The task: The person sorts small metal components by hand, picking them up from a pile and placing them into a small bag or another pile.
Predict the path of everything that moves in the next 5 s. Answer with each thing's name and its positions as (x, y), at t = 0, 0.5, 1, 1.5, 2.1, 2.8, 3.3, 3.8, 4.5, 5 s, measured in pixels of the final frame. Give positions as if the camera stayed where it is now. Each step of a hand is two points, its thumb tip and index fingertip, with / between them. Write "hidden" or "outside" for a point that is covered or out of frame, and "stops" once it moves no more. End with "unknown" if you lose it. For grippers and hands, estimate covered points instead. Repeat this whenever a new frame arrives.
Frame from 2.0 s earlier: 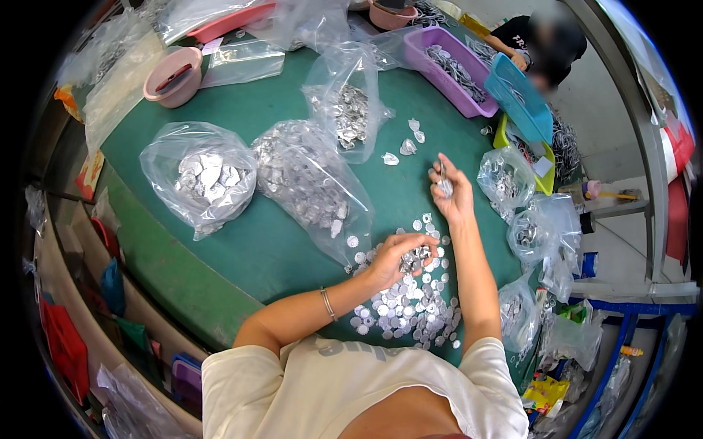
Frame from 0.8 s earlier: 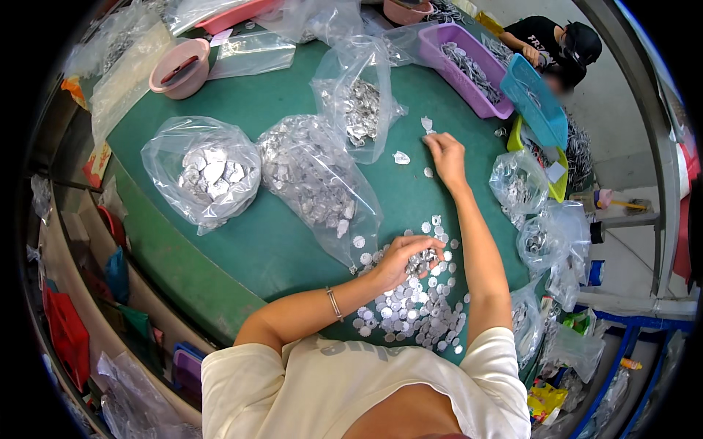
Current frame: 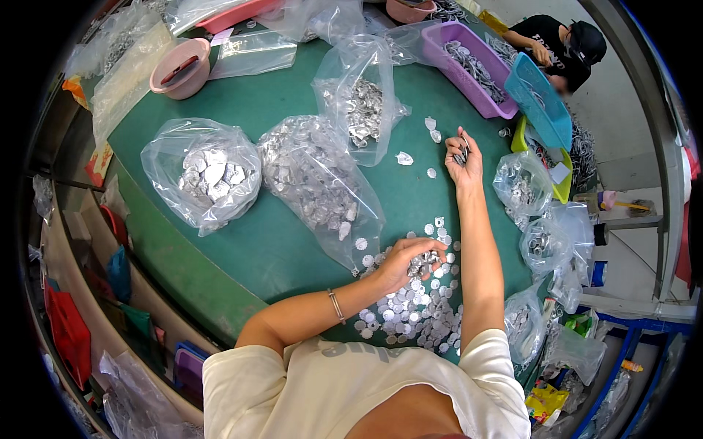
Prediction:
handful of flat silver plates: (461, 155) (464, 149) (466, 142) (457, 148) (445, 155) (427, 166) (405, 166) hidden hidden hidden
handful of small shiny metal parts: (424, 264) (423, 264) (424, 264) (424, 264) (424, 266) (427, 265) (427, 263) (428, 265) (430, 267) (404, 282)
shield-shaped silver plate: (404, 159) (404, 159) (404, 159) (404, 159) (404, 159) (414, 147) hidden hidden hidden hidden
left hand: (431, 243)/(445, 250) (431, 243)/(445, 250) (430, 243)/(444, 250) (431, 244)/(444, 249) (431, 244)/(444, 250) (434, 243)/(446, 251) (436, 240)/(445, 251) (434, 233)/(441, 243) (434, 240)/(455, 248) (413, 256)/(418, 263)
right hand: (465, 132)/(459, 127) (434, 140)/(441, 135) (472, 127)/(465, 125) (424, 129)/(434, 128) (444, 129)/(435, 130) (423, 141)/(420, 151) (404, 127)/(399, 141) (242, 133)/(226, 142) (489, 321)/(485, 317) (469, 325)/(466, 321)

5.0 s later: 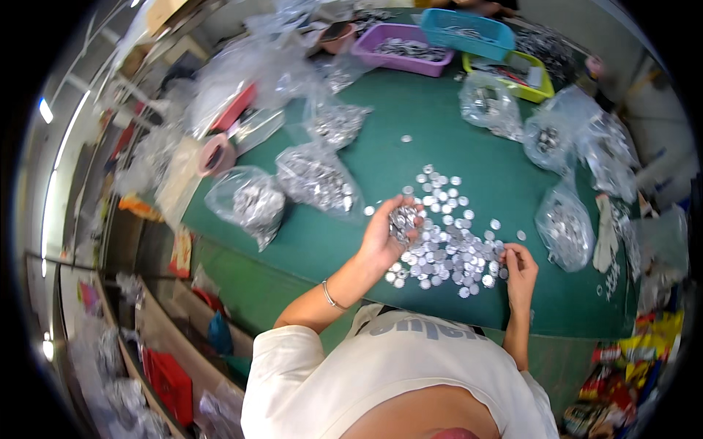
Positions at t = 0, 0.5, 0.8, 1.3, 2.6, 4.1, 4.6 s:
pile of scalloped silver discs: (446, 244) (446, 244) (446, 244) (446, 244) (431, 231) (445, 234) (445, 234)
left hand: (398, 197)/(408, 203) (293, 168)/(287, 161) (310, 187)/(291, 171) (395, 289)/(389, 263) (457, 254)/(467, 241) (464, 257)/(460, 253) (470, 239)/(475, 241)
right hand: (509, 251)/(504, 248) (483, 242)/(479, 239) (485, 262)/(488, 251) (472, 239)/(475, 233) (472, 266)/(477, 254) (499, 261)/(510, 263) (490, 268)/(497, 261)

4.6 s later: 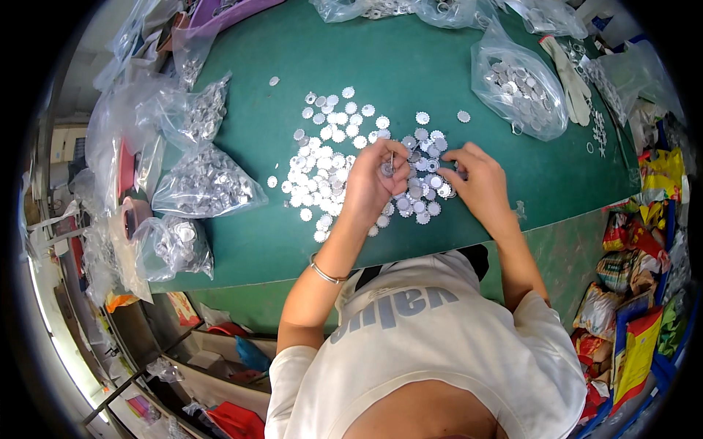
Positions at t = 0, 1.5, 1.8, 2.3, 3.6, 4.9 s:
small bunch of silver discs: (388, 168) hidden hidden hidden (349, 162) (348, 161)
small bunch of silver discs with holes: hidden hidden (498, 179) hidden (395, 123) outside
left hand: (395, 154)/(404, 153) (428, 190)/(423, 180) (409, 173)/(406, 161) (425, 180)/(422, 165) (335, 141)/(348, 123) (345, 141)/(352, 126)
right hand: (443, 173)/(448, 162) (441, 195)/(444, 178) (503, 164)/(490, 150) (454, 162)/(463, 155) (377, 97)/(366, 106) outside

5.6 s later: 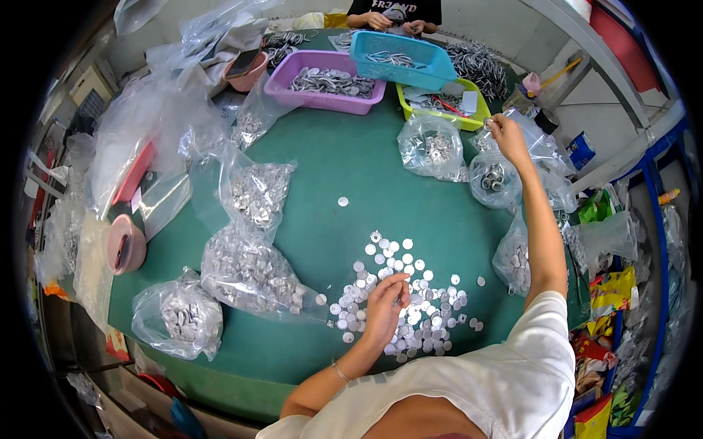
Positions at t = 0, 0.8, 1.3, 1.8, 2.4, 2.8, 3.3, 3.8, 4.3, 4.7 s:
single silver disc: (343, 201) (343, 201) (343, 201) (343, 201) (343, 201) (343, 201) (355, 209) hidden hidden hidden
small bunch of silver discs with holes: (444, 133) (490, 136) (439, 233) (417, 167) (435, 150) hidden hidden hidden hidden hidden
left hand: (400, 284)/(408, 276) (399, 287)/(409, 280) (400, 281)/(409, 272) (396, 277)/(406, 269) (401, 280)/(410, 272) (389, 272)/(398, 260) (389, 274)/(399, 266) (391, 280)/(401, 273) stops
right hand: (488, 123)/(490, 124) (486, 112)/(473, 114) (447, 215)/(432, 211) (425, 181)/(413, 150) (427, 163)/(440, 148) (400, 246)/(395, 234) (359, 209)/(359, 204) (427, 159)/(421, 144) (423, 135)/(425, 131) (401, 132)/(407, 132)

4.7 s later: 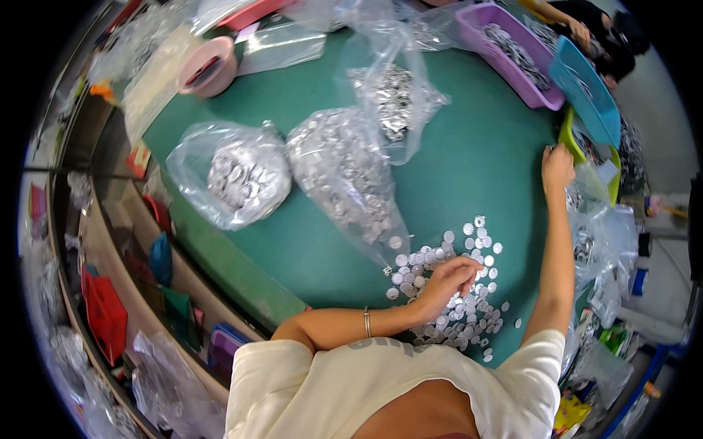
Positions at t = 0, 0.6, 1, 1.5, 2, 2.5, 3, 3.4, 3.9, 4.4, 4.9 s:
pile of scalloped silver discs: (456, 294) (456, 294) (456, 294) (454, 296) (453, 289) (453, 289) (456, 289) (453, 291) (449, 286) (451, 290) (445, 283)
small bunch of silver discs: hidden hidden hidden (444, 297) (395, 312) (448, 332) hidden hidden hidden hidden hidden
left hand: (470, 269)/(481, 271) (482, 266)/(479, 276) (476, 259)/(483, 264) (444, 270)/(472, 267) (407, 302)/(420, 294) (445, 327)/(454, 325) (417, 298)/(426, 290) (424, 320)/(441, 310) (410, 321)/(433, 313) (428, 333)/(443, 329) (435, 339)/(458, 325)
right hand: (548, 148)/(552, 152) (386, 206)/(385, 188) (439, 228)/(439, 208) (456, 329)/(468, 314) (457, 332)/(472, 320) (449, 331)/(454, 322) (451, 302)/(461, 288) (490, 305)/(486, 306) (471, 334)/(475, 328) (484, 341)/(492, 336) (506, 342)/(497, 341)

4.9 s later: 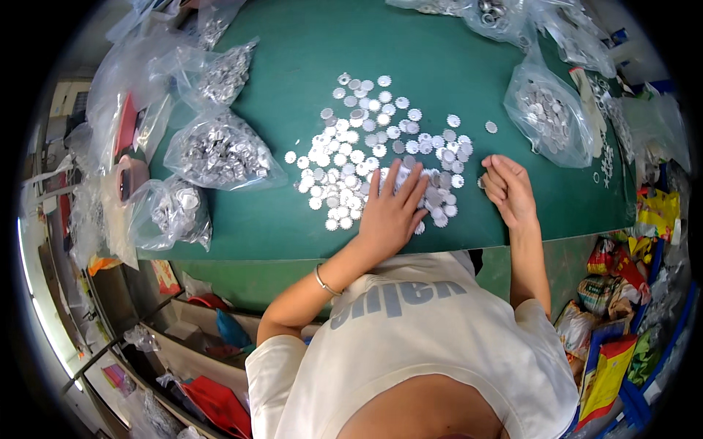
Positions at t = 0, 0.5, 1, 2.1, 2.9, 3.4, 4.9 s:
pile of scalloped silver discs: (373, 154) (380, 159) (375, 153) (379, 161) (393, 160) (389, 162) (392, 156)
left hand: (421, 211)/(427, 180) (377, 234)/(384, 205) (323, 204)/(324, 184) (344, 191)/(327, 163) (357, 196)/(359, 170) (343, 186)/(335, 162) (409, 175)/(413, 140)
right hand: (495, 159)/(484, 165) (432, 206)/(427, 190) (415, 206)/(409, 197) (462, 175)/(458, 159) (438, 206)/(436, 193) (453, 192)/(452, 173) (472, 157)/(474, 136)

